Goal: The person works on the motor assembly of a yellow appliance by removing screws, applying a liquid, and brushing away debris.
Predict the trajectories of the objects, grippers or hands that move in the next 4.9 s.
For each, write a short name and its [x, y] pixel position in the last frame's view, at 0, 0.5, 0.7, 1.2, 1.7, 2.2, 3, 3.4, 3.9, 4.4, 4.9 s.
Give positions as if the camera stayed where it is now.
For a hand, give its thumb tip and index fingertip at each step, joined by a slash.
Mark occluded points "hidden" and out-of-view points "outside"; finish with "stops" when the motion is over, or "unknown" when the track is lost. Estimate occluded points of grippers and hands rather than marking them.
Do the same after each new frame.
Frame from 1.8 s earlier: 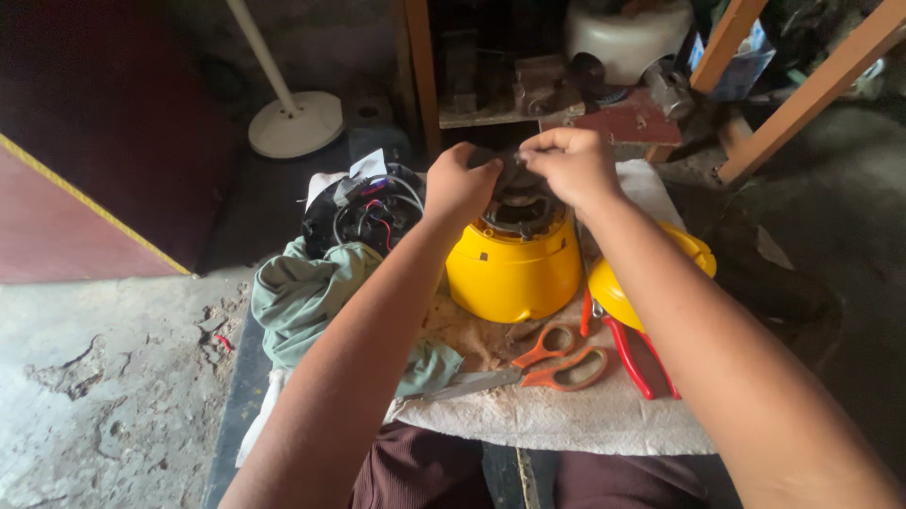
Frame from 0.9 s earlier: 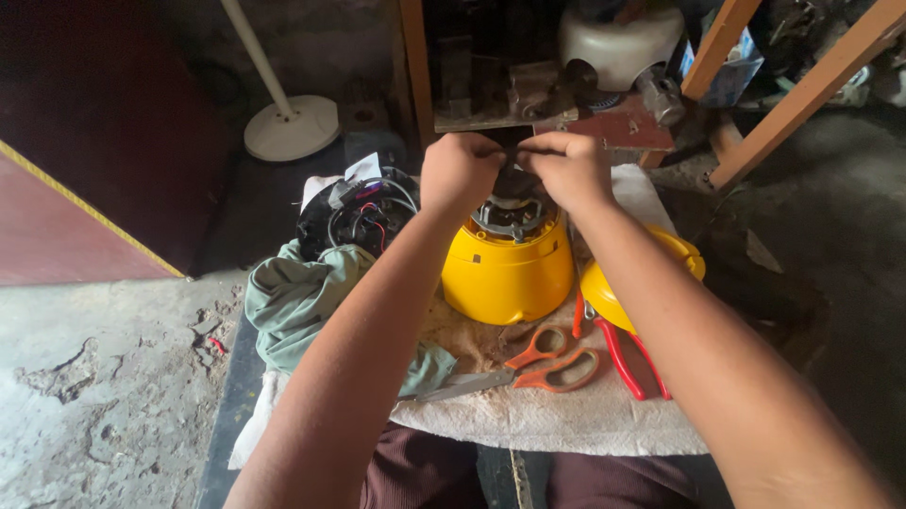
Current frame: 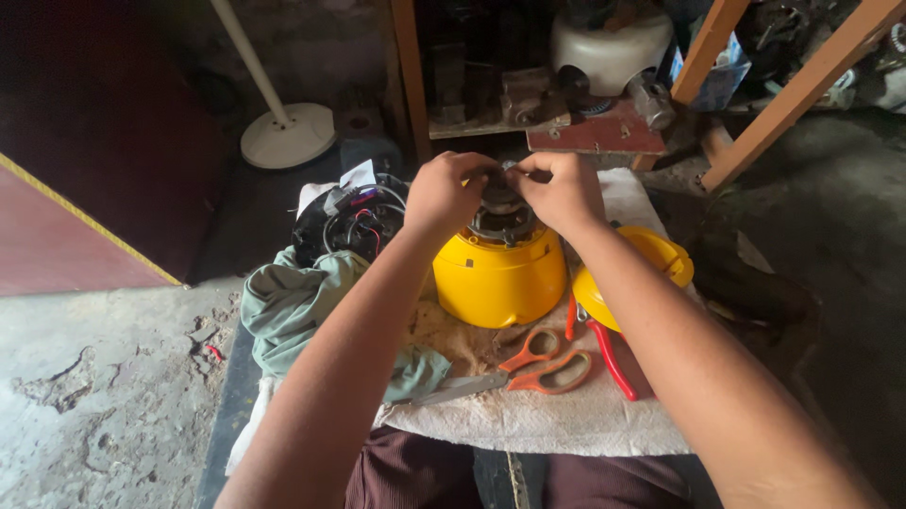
left hand: [483, 179]/[491, 162] [492, 189]/[494, 173] [494, 187]/[494, 171] [489, 188]/[489, 178] stops
right hand: [510, 175]/[517, 172] [515, 176]/[518, 175] [517, 175]/[520, 175] [524, 167]/[517, 165] [601, 232]/[608, 226] [605, 233]/[616, 223] [603, 240]/[605, 232] [600, 242]/[605, 232] [610, 208]/[610, 200] [607, 225]/[596, 200] [593, 204]/[597, 194]

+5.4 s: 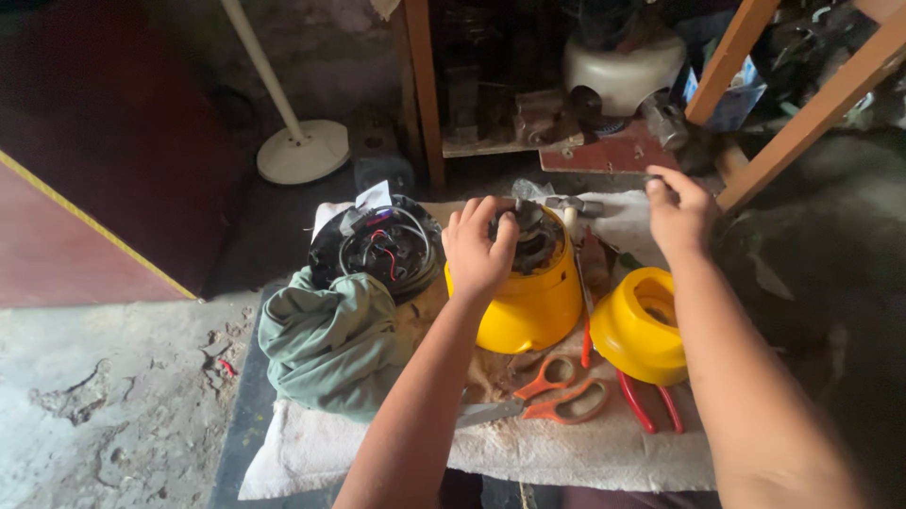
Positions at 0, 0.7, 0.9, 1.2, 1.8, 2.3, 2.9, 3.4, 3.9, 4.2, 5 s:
yellow plastic top housing: [643, 325] [643, 325] [643, 325] [643, 325] [643, 325] [643, 325] [650, 308] [544, 225] [535, 223] [508, 221] [523, 230]
small dark washer: [655, 181] [520, 194] [516, 196] [517, 203] [518, 202] hidden hidden hidden hidden hidden hidden
left hand: [511, 219]/[512, 208] [512, 217]/[511, 203] [511, 218]/[510, 202] [511, 215]/[504, 195] [509, 216]/[503, 198] [512, 215]/[506, 197] [510, 220]/[504, 201] [509, 219]/[499, 205] [456, 192]/[453, 167] [456, 182]/[460, 159] [518, 229]/[475, 160]
right hand: [652, 184]/[655, 169] [528, 197]/[522, 182] [517, 208]/[520, 191] [518, 205]/[529, 201] [525, 212]/[525, 197] [562, 208]/[558, 183] [634, 323]/[662, 288] [599, 225]/[605, 166] [575, 206]/[567, 153] [551, 218]/[536, 171] [568, 220]/[544, 183]

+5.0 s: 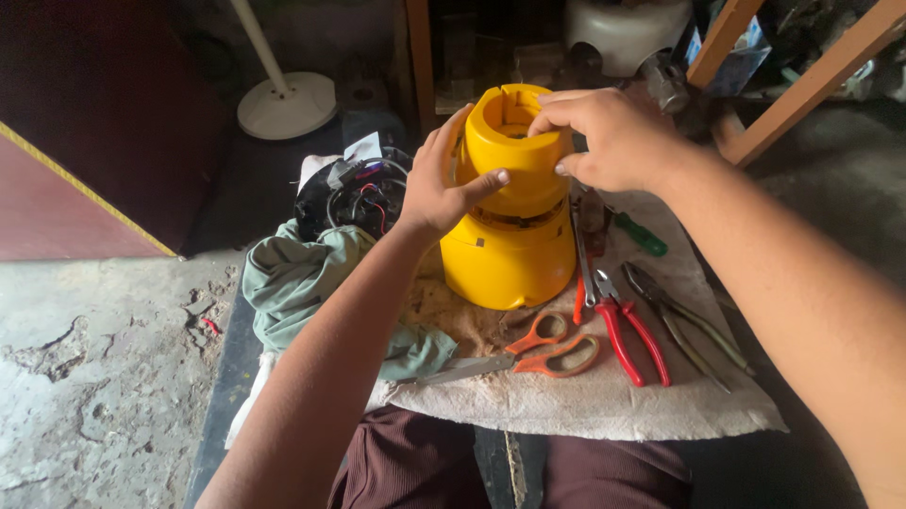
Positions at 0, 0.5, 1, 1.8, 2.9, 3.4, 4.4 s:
yellow plastic top housing: [517, 148] [515, 162] [516, 167] [518, 169] [531, 184] [529, 188] [527, 192]
left hand: [508, 178]/[466, 105] [506, 195]/[468, 114] [503, 193]/[472, 112] [519, 194]/[473, 111] [509, 100]/[506, 95] [507, 115]/[506, 99] [503, 124]/[512, 102]
right hand: [559, 171]/[537, 131] [554, 185]/[532, 151] [542, 191]/[528, 155] [539, 187]/[539, 132] [513, 108]/[496, 101] [520, 115]/[498, 99] [522, 116]/[503, 99]

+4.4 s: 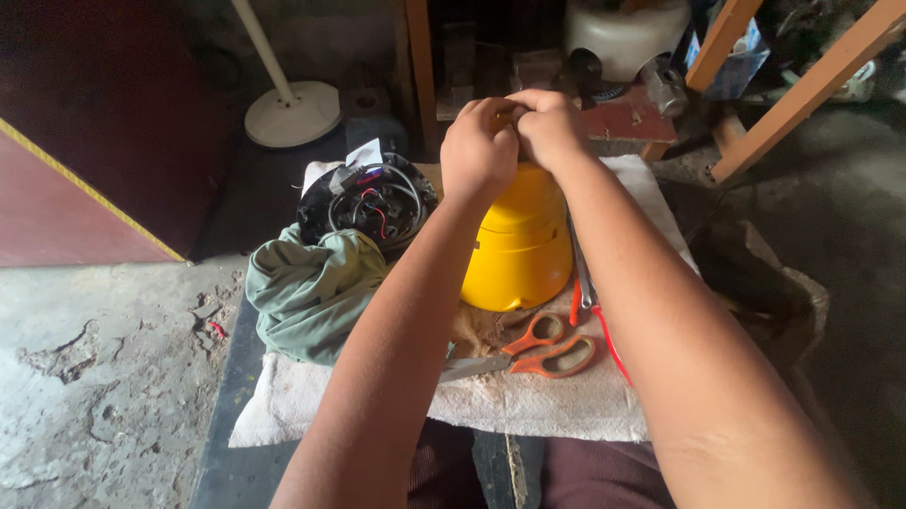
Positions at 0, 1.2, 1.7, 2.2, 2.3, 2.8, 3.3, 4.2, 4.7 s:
yellow plastic top housing: [524, 191] [531, 124] hidden [663, 206] [664, 209] [642, 189] stops
small oil bottle with red nozzle: [591, 228] [591, 228] [591, 228] [591, 228] [591, 228] [588, 169] [585, 106] [581, 104] [545, 110]
left hand: [504, 127]/[512, 106] [492, 80]/[483, 30] [519, 97]/[500, 46] [539, 217]/[490, 145] [541, 214]/[490, 140] [536, 213]/[491, 146] stops
right hand: [523, 120]/[505, 104] [550, 67]/[536, 32] [607, 168]/[623, 124] [658, 222]/[677, 194] [647, 219]/[666, 205] [584, 224]/[583, 219] [621, 85]/[625, 73] [601, 87]/[598, 79] [536, 108]/[558, 96]

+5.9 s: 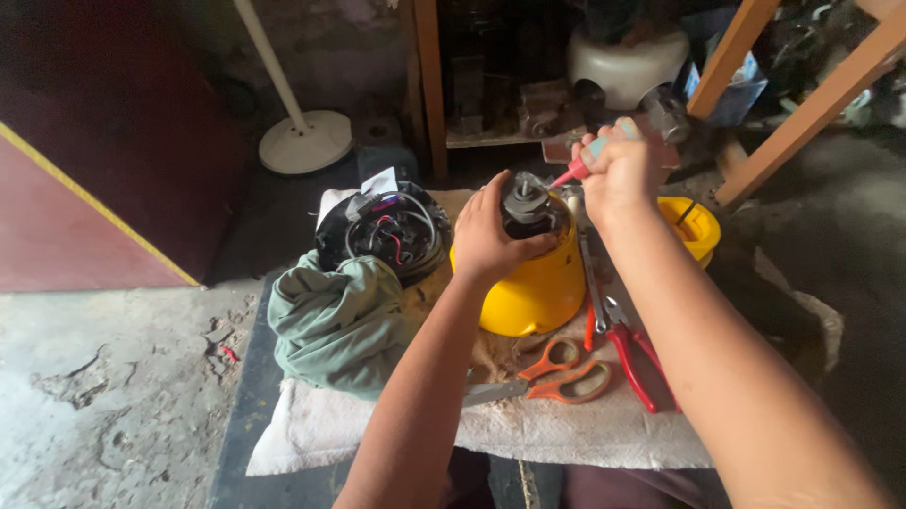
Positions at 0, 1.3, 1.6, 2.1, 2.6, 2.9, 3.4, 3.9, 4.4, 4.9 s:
small oil bottle with red nozzle: [595, 153] [570, 155] [573, 154] [568, 159] [571, 153] [567, 156] [570, 156] [577, 148] [583, 148] [572, 153]
left hand: [552, 242]/[504, 172] [554, 209]/[513, 167] [552, 206]/[511, 177] [549, 208]/[511, 180] [548, 207]/[510, 179] [548, 208]/[509, 179] [547, 209]/[509, 180] [547, 209]/[500, 181] [549, 208]/[488, 186] [549, 207]/[500, 175]
right hand: [598, 151]/[616, 126] [578, 154]/[578, 127] [581, 154]/[580, 129] [578, 146]/[577, 136] [579, 155]/[583, 123] [575, 151]/[573, 127] [579, 147]/[580, 133] [584, 145]/[588, 121] [580, 166]/[602, 111] [577, 145]/[578, 128]

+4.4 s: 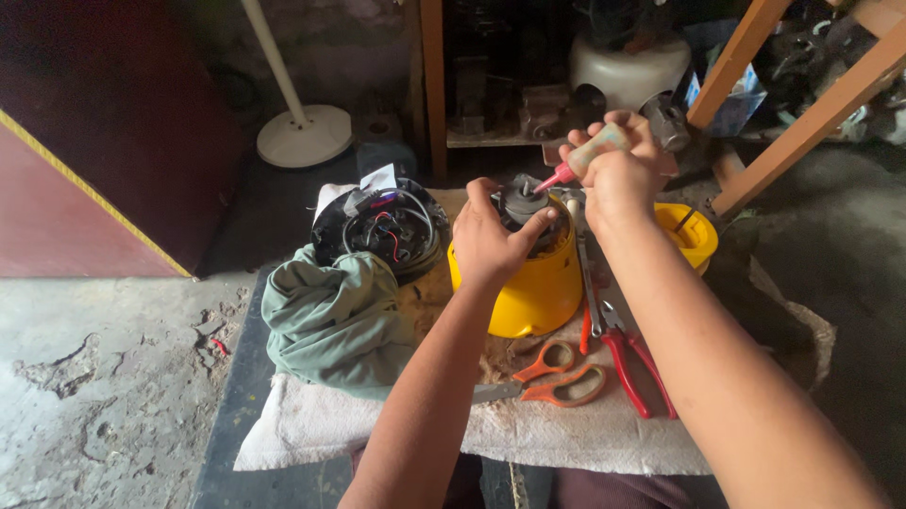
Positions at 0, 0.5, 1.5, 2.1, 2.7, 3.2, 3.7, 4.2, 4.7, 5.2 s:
small oil bottle with red nozzle: [590, 153] [579, 158] [600, 160] [607, 176] [580, 152] [519, 146] [498, 148] [490, 146] stops
left hand: [554, 212]/[494, 188] [555, 211]/[506, 177] [551, 209]/[511, 181] [548, 207]/[511, 181] [546, 208]/[509, 181] [545, 211]/[510, 178] [541, 214]/[507, 189] stops
right hand: [586, 171]/[610, 116] [584, 150]/[585, 132] [601, 139]/[626, 121] [660, 104]/[637, 152] [585, 151]/[604, 112] [519, 158]/[489, 119] [502, 157]/[478, 149] [485, 154]/[471, 144] [489, 165]/[476, 155] [487, 160]/[472, 154]

